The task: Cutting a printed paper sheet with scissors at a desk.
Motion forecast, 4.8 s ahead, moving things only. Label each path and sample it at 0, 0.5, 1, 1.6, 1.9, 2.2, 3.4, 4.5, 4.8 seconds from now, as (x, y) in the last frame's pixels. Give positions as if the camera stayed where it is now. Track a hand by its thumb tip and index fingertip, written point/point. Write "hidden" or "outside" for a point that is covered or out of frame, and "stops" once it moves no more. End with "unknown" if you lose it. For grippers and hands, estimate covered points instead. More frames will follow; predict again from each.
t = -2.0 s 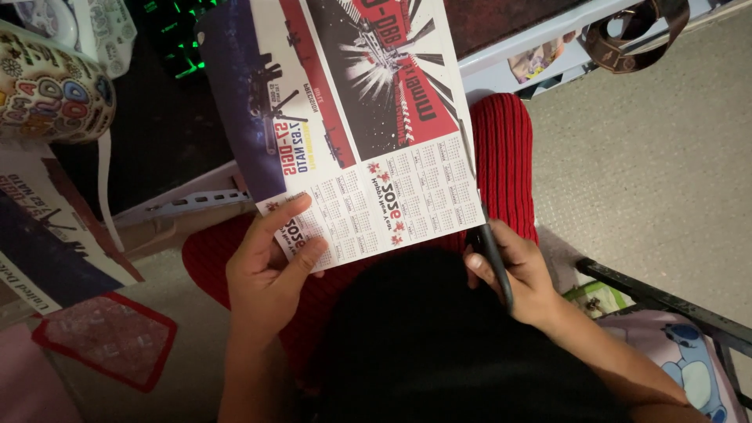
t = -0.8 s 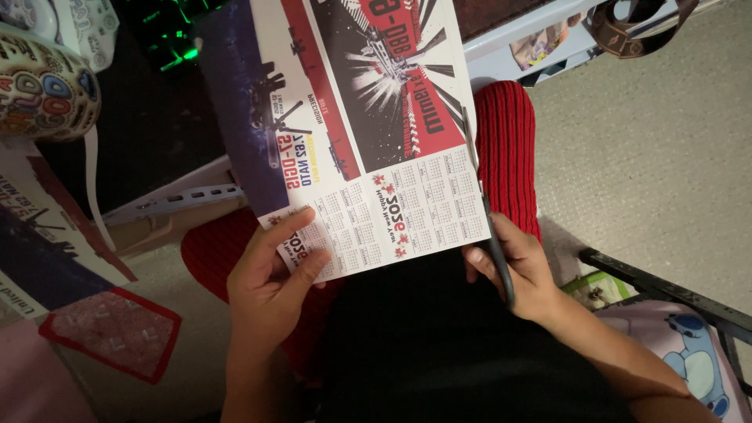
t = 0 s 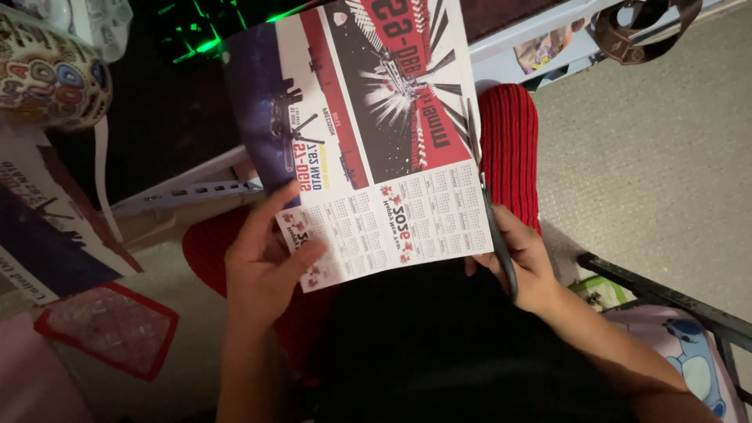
printed calendar and graphics sheet: (362, 135) (368, 139) (369, 143) (371, 156) (370, 155) (370, 156) (390, 181) (395, 188) (404, 194)
black-handled scissors: (490, 206) (487, 199) (485, 200) (476, 132) (474, 129) (473, 128) (504, 158) (511, 146) (520, 145)
left hand: (324, 250)/(295, 193) (326, 244)/(303, 192) (326, 247)/(301, 194) (328, 259)/(303, 206) (328, 259)/(303, 208) (328, 262)/(303, 211) (339, 280)/(323, 231) (342, 289)/(327, 239) (346, 289)/(331, 239)
right hand: (474, 250)/(464, 214) (477, 254)/(462, 217) (477, 253)/(462, 218) (479, 248)/(465, 205) (477, 246)/(464, 206) (476, 248)/(464, 206) (485, 236)/(476, 202) (484, 224)/(478, 200) (492, 218)/(484, 185)

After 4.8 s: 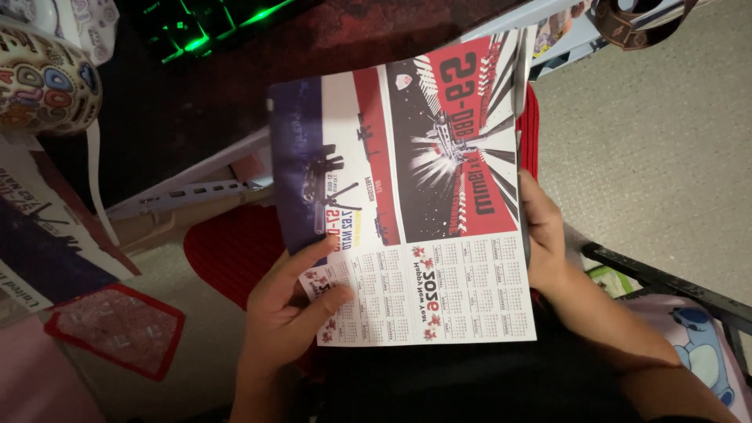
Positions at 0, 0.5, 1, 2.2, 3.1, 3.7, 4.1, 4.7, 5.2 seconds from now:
printed calendar and graphics sheet: (403, 197) (394, 190) (391, 194) (280, 137) (273, 130) (281, 194) (277, 214) (347, 186) (318, 193)
black-handled scissors: (519, 147) (512, 131) (520, 134) (459, 236) (464, 229) (459, 179) (457, 151) (535, 147) (555, 155)
left hand: (346, 293)/(330, 244) (346, 287)/(327, 238) (333, 292)/(314, 245) (277, 250)/(225, 197) (267, 244)/(198, 189) (235, 282)/(184, 218) (218, 293)/(188, 225) (323, 294)/(291, 244) (227, 251)/(174, 208)
right hand: (493, 221)/(484, 187) (484, 208)/(477, 177) (502, 212)/(487, 170) (457, 288)/(434, 258) (460, 275)/(454, 262) (413, 233)/(429, 170) (400, 206)/(422, 150) (446, 172)/(490, 158) (480, 199)/(509, 162)

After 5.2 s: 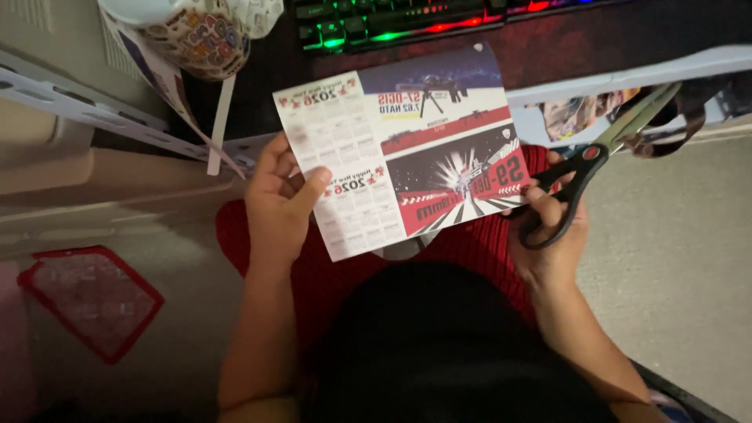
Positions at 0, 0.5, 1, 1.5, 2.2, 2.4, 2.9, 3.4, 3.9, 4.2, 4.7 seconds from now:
printed calendar and graphics sheet: (405, 150) (406, 151) (407, 151) (409, 151) (409, 154) (410, 152) (415, 151) (417, 150) (447, 162) (452, 121) (452, 82)
black-handled scissors: (587, 162) (584, 163) (581, 163) (580, 164) (577, 162) (579, 159) (583, 159) (582, 156) (692, 99) outside (554, 223)
left hand: (326, 174)/(296, 133) (324, 167)/(290, 123) (324, 164)/(286, 119) (325, 163)/(299, 125) (327, 221)/(303, 180) (329, 223)/(307, 178) (334, 226)/(313, 176) (338, 219)/(294, 158) (369, 256)/(365, 219) (401, 243)/(390, 201) (486, 184)/(482, 179)
right hand: (524, 188)/(550, 166) (529, 192)/(552, 168) (523, 199)/(545, 168) (520, 202)/(544, 169) (521, 197)/(541, 167) (523, 195)/(542, 166) (526, 191)/(548, 165) (525, 195)/(549, 163) (604, 130)/(661, 76) (618, 5)/outside (543, 254)/(520, 229)

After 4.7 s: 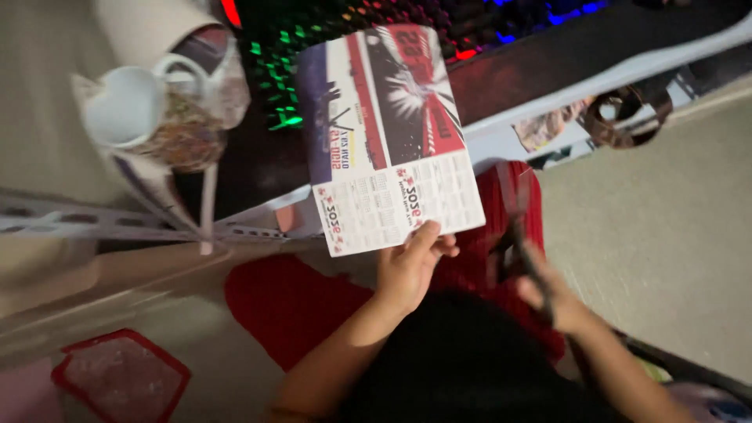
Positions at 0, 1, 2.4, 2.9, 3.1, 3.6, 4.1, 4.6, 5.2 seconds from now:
left hand: (436, 221)/(431, 217) (480, 197)/(483, 194) (478, 196)/(482, 186) (478, 196)/(482, 187) (478, 196)/(482, 187) (473, 203)/(477, 197) stops
right hand: (511, 274)/(490, 251) (508, 271)/(494, 267) (503, 266)/(495, 270) (500, 266)/(495, 275) (500, 266)/(495, 275) (497, 268)/(496, 276) (502, 266)/(486, 257) (496, 262)/(490, 264) (497, 264)/(488, 263)

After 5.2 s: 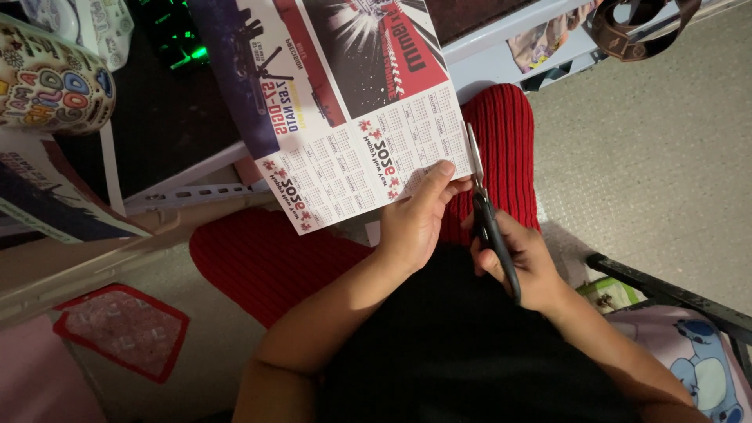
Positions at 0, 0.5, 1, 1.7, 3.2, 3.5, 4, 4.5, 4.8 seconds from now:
right hand: (475, 248)/(467, 240) (482, 252)/(466, 248) (484, 263)/(479, 259) (482, 260)/(480, 258) (473, 256)/(478, 258) (475, 255)/(477, 258) stops

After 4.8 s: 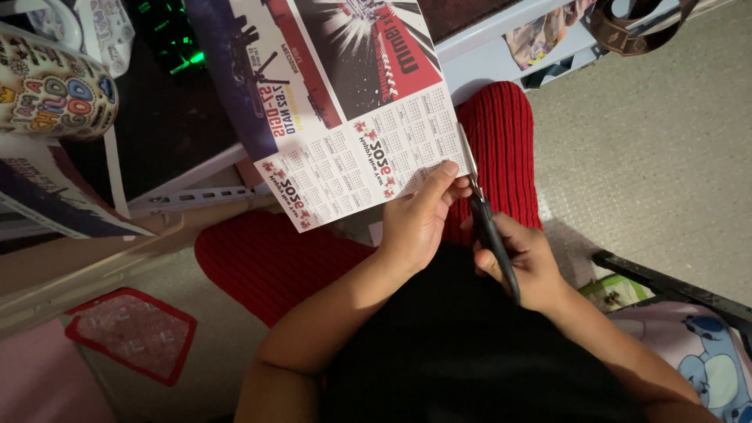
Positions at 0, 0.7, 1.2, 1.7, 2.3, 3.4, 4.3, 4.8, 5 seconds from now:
printed calendar and graphics sheet: (327, 83) (330, 85) (327, 85) (327, 85) (328, 82) (326, 85) (289, 160) (278, 177) (294, 186)
black-handled scissors: (481, 209) (480, 208) (480, 209) (481, 208) (480, 208) (476, 200) (520, 106) (463, 72) (458, 74)
left hand: (455, 170)/(456, 165) (455, 170)/(453, 162) (457, 168)/(452, 158) (455, 169)/(450, 160) (455, 168)/(452, 159) (449, 184)/(441, 172) (285, 281)/(239, 237) (251, 289)/(196, 243) (251, 289)/(208, 238)
right hand: (468, 249)/(471, 250) (472, 248)/(470, 248) (471, 248)/(470, 250) (475, 249)/(468, 245) (472, 246)/(470, 245) (467, 242)/(469, 241) (465, 140)/(483, 108) (418, 146)/(438, 93) (419, 148)/(435, 97)

